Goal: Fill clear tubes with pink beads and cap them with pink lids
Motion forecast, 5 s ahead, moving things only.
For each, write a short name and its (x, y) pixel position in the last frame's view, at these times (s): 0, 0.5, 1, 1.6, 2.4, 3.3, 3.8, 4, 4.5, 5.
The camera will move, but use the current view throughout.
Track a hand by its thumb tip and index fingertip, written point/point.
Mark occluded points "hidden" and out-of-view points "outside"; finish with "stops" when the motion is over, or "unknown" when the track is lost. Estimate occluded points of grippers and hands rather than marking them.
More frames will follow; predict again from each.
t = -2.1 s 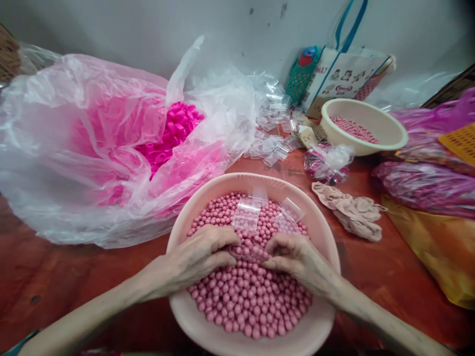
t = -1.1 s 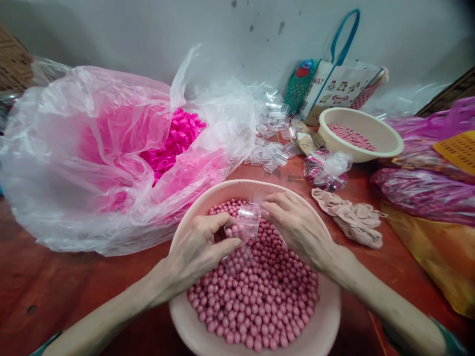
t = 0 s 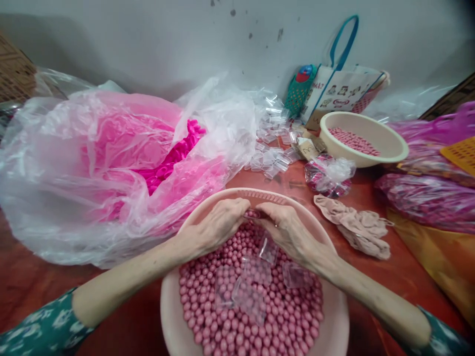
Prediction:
clear plastic tube: (257, 269) (257, 269) (257, 269) (250, 267) (240, 264) (237, 273) (234, 228) (234, 212) (239, 209) (242, 206)
clear plastic tube: (269, 229) (263, 230) (265, 217) (265, 217) (265, 217) (265, 217) (265, 217) (261, 222) (266, 241) (266, 241)
clear plastic tube: (268, 249) (268, 249) (268, 249) (268, 249) (268, 249) (268, 249) (268, 249) (253, 224) (263, 260) (263, 260)
left hand: (244, 222)/(250, 219) (242, 217)/(251, 204) (239, 242)/(247, 229) (238, 280)/(249, 247) (252, 263)/(251, 268) (247, 272)/(249, 274) (240, 236)/(242, 232) (233, 215)/(237, 211) (237, 213)/(241, 203) (237, 215)/(243, 198)
right hand: (261, 222)/(252, 213) (278, 247)/(262, 228) (307, 282)/(277, 261) (267, 264)/(254, 265) (248, 269)/(247, 249) (253, 290)/(251, 280) (269, 231)/(267, 228) (273, 240)/(263, 220) (267, 225)/(267, 225) (253, 215)/(263, 225)

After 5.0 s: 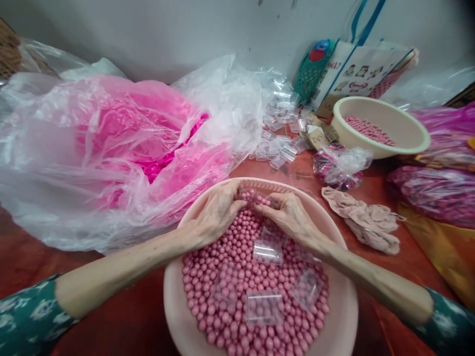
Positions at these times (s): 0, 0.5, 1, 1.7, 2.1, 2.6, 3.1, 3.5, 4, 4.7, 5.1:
clear plastic tube: (261, 202) (271, 212) (274, 211) (267, 212) (264, 213) (258, 207) (259, 199) stops
clear plastic tube: (272, 235) (272, 235) (272, 235) (272, 235) (272, 235) (272, 235) (272, 235) (272, 235) (278, 231) (264, 222) (260, 226)
left hand: (241, 205)/(248, 188) (241, 203)/(242, 207) (247, 204)/(254, 201) (252, 206)/(262, 206) (252, 203)/(263, 203) (252, 204)/(265, 200) (240, 209)/(249, 206) (241, 206)/(247, 208) (243, 197)/(252, 198) (242, 233)/(250, 230) (245, 234)/(250, 228)
right hand: (259, 207)/(268, 217) (267, 220)/(282, 233) (267, 222)/(286, 234) (264, 221)/(282, 229) (262, 228)/(278, 235) (259, 215)/(261, 221) (283, 209)/(267, 208) (274, 214)/(273, 216) (286, 230)/(287, 238) (269, 232)/(267, 239) (264, 230)/(268, 237)

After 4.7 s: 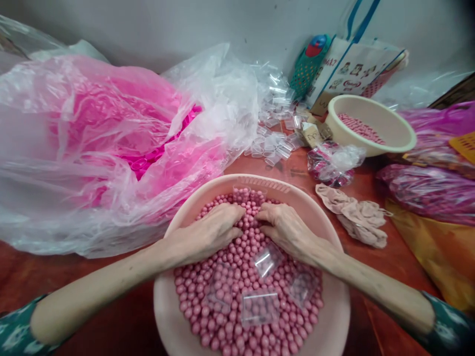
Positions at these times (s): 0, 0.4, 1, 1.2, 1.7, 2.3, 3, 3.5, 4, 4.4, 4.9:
clear plastic tube: (260, 220) (257, 224) (259, 227) (260, 228) (273, 213) (274, 203) stops
clear plastic tube: (268, 260) (268, 260) (268, 260) (268, 260) (268, 260) (268, 260) (279, 236) (251, 238) (258, 237) (250, 230) (246, 232)
left hand: (237, 231)/(246, 228) (241, 232)/(246, 226) (253, 228)/(253, 231) (255, 226)/(250, 230) (240, 217)/(243, 220) (235, 232)/(246, 222) (239, 232)/(245, 226) (250, 253)/(254, 237) (255, 248)/(257, 238) (246, 235)/(248, 231) (239, 234)/(232, 236)
right hand: (265, 229)/(263, 236) (260, 228)/(264, 235) (257, 237)/(273, 239) (256, 238)/(277, 239) (270, 226)/(272, 225) (281, 211)/(281, 209) (290, 241)/(273, 238) (256, 247)/(260, 249) (253, 250)/(257, 250) (262, 243)/(258, 233) (269, 249)/(260, 246)

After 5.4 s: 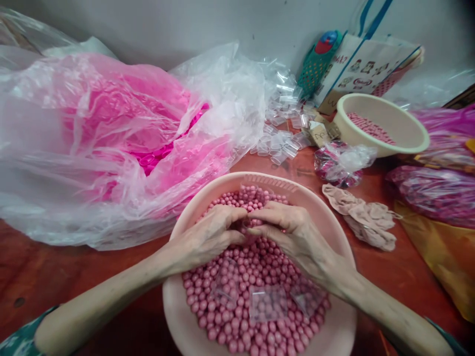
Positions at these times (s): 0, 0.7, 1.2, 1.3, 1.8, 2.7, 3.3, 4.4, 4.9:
clear plastic tube: (250, 227) (252, 229) (254, 236) (254, 237) (257, 238) (249, 241) (246, 214) (236, 199) (237, 201)
clear plastic tube: (313, 255) (313, 255) (313, 255) (313, 255) (313, 255) (313, 255) (313, 255) (313, 255) (314, 267)
left hand: (250, 237)/(255, 239) (251, 234)/(259, 223) (253, 243)/(271, 227) (258, 245)/(273, 228) (258, 250)/(280, 227) (254, 249)/(270, 238) (243, 221)/(252, 212) (229, 204)/(232, 201) (209, 273)/(235, 262)
right hand: (257, 229)/(247, 222) (268, 212)/(260, 205) (254, 221)/(246, 210) (256, 220)/(249, 210) (256, 222)/(249, 211) (258, 223)/(252, 226) (274, 241)/(265, 221) (289, 238)/(282, 236) (341, 290)/(320, 258)

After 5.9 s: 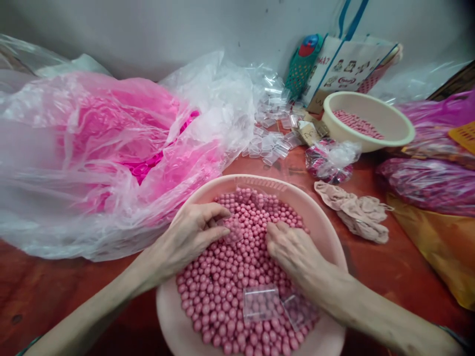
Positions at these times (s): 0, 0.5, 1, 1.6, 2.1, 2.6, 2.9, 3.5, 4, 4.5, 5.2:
clear plastic tube: (231, 230) (233, 240) (234, 206) (243, 207) stops
clear plastic tube: (261, 303) (261, 303) (261, 303) (261, 303) (261, 303) (261, 303) (261, 303) (261, 303) (261, 303) (261, 303) (288, 251)
clear plastic tube: (300, 309) (300, 309) (300, 309) (300, 309) (300, 309) (300, 309) (300, 309) (300, 309) (300, 309) (301, 307) (304, 319)
clear plastic tube: (280, 248) (262, 246) (262, 240) (262, 237) (257, 246) (290, 224) (282, 203) (278, 213) (270, 215) hidden hidden
left hand: (229, 230)/(235, 220) (234, 249)/(242, 245) (235, 212)/(235, 208) (251, 242)/(251, 218) (247, 253)/(249, 247) (230, 225)/(225, 225) (223, 211)/(217, 216) (234, 216)/(245, 214) (269, 229)/(273, 211) (274, 201)/(281, 200) (237, 261)/(247, 246)
right hand: (293, 264)/(267, 247) (261, 255)/(262, 257) (260, 248)/(258, 242) (262, 242)/(265, 235) (260, 252)/(262, 248) (287, 229)/(284, 227) (284, 206)/(275, 197) (287, 211)/(287, 213) (282, 220)/(279, 212) (303, 292)/(288, 261) (289, 258)/(289, 264)

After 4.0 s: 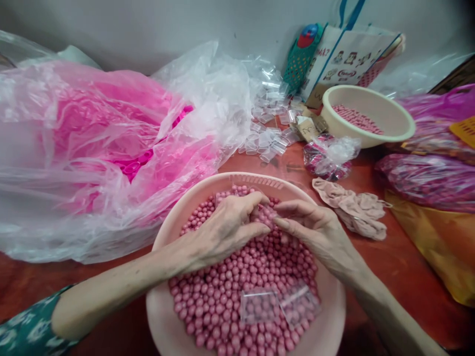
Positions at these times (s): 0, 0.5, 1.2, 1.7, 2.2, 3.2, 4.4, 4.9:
clear plastic tube: (259, 306) (259, 306) (285, 251) (268, 258) (257, 273) (264, 257) (258, 261) (258, 268)
clear plastic tube: (299, 305) (296, 311) (300, 324) stops
left hand: (264, 230)/(269, 211) (271, 200)/(278, 199) (230, 264)/(242, 248) unknown
right hand: (278, 221)/(275, 212) (299, 294)/(284, 262) (285, 258)/(285, 265) (277, 266)/(271, 274) (272, 283)/(264, 287) (260, 266)/(263, 269) (261, 269)/(260, 267) (256, 298)/(267, 294)

